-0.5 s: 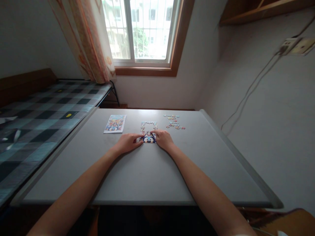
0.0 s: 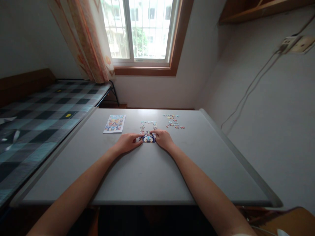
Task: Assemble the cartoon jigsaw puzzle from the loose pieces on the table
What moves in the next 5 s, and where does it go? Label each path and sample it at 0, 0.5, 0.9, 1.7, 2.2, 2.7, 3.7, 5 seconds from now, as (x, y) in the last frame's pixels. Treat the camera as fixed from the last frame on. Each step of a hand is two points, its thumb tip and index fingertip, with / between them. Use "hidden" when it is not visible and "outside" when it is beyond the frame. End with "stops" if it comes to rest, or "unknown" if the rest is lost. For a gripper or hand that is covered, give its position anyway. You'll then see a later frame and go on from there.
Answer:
pinkish jigsaw piece: (174, 121) (174, 121) (174, 121) (174, 121) (174, 121) (176, 120) (185, 122) (187, 125)
right hand: (156, 134)/(150, 132) (157, 134)/(150, 133) (157, 134)/(150, 133) (163, 129)/(157, 121) (185, 125)/(182, 120) (178, 126)/(180, 115) (189, 126)/(185, 122) (187, 125)/(188, 125)

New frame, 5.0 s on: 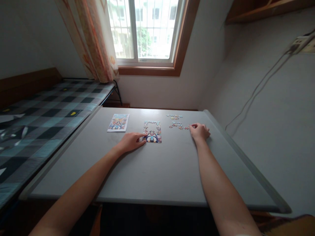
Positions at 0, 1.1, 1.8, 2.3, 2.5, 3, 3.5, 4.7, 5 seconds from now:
pinkish jigsaw piece: (191, 126) (191, 126) (173, 118) (153, 124) (151, 128) (149, 129) stops
right hand: (191, 126)/(192, 126) (190, 126)/(192, 126) (173, 117)/(173, 117) (153, 124)/(151, 123) (152, 128)/(150, 128) (150, 130)/(148, 130) (150, 129)/(148, 129) (150, 131)/(147, 131) (151, 131)/(147, 133)

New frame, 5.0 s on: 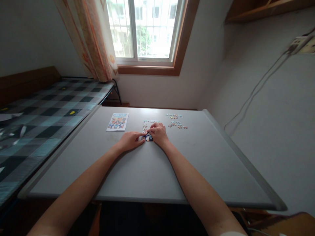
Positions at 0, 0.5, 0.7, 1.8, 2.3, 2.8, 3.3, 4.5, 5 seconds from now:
right hand: (150, 130)/(147, 132) (149, 131)/(146, 134) (150, 131)/(147, 133) (153, 129)/(148, 124) (155, 128)/(149, 125) (161, 127)/(154, 126) (159, 130)/(152, 129) (158, 130)/(151, 130) (157, 131)/(151, 132)

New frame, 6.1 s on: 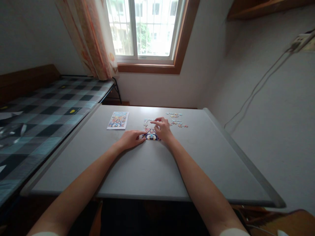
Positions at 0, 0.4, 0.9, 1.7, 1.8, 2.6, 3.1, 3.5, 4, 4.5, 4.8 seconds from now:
right hand: (156, 126)/(150, 123) (169, 123)/(163, 122) (165, 130)/(160, 129) (164, 131)/(159, 130) (164, 131)/(159, 130) (173, 128)/(170, 124) (174, 127)/(171, 123) (174, 127)/(171, 125) (174, 127)/(171, 125) (174, 127)/(170, 126) (174, 127)/(170, 123)

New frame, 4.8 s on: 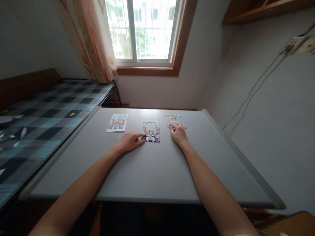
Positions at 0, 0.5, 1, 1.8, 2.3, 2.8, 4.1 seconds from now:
orange-toned jigsaw piece: (169, 127) (170, 127) (170, 126) (171, 124) (165, 126) (165, 126) (155, 128)
right hand: (173, 129)/(169, 125) (172, 129)/(169, 125) (172, 127)/(170, 126) (170, 126)/(171, 124) (166, 126)/(166, 125) (166, 125)/(166, 126) (155, 128)/(154, 129)

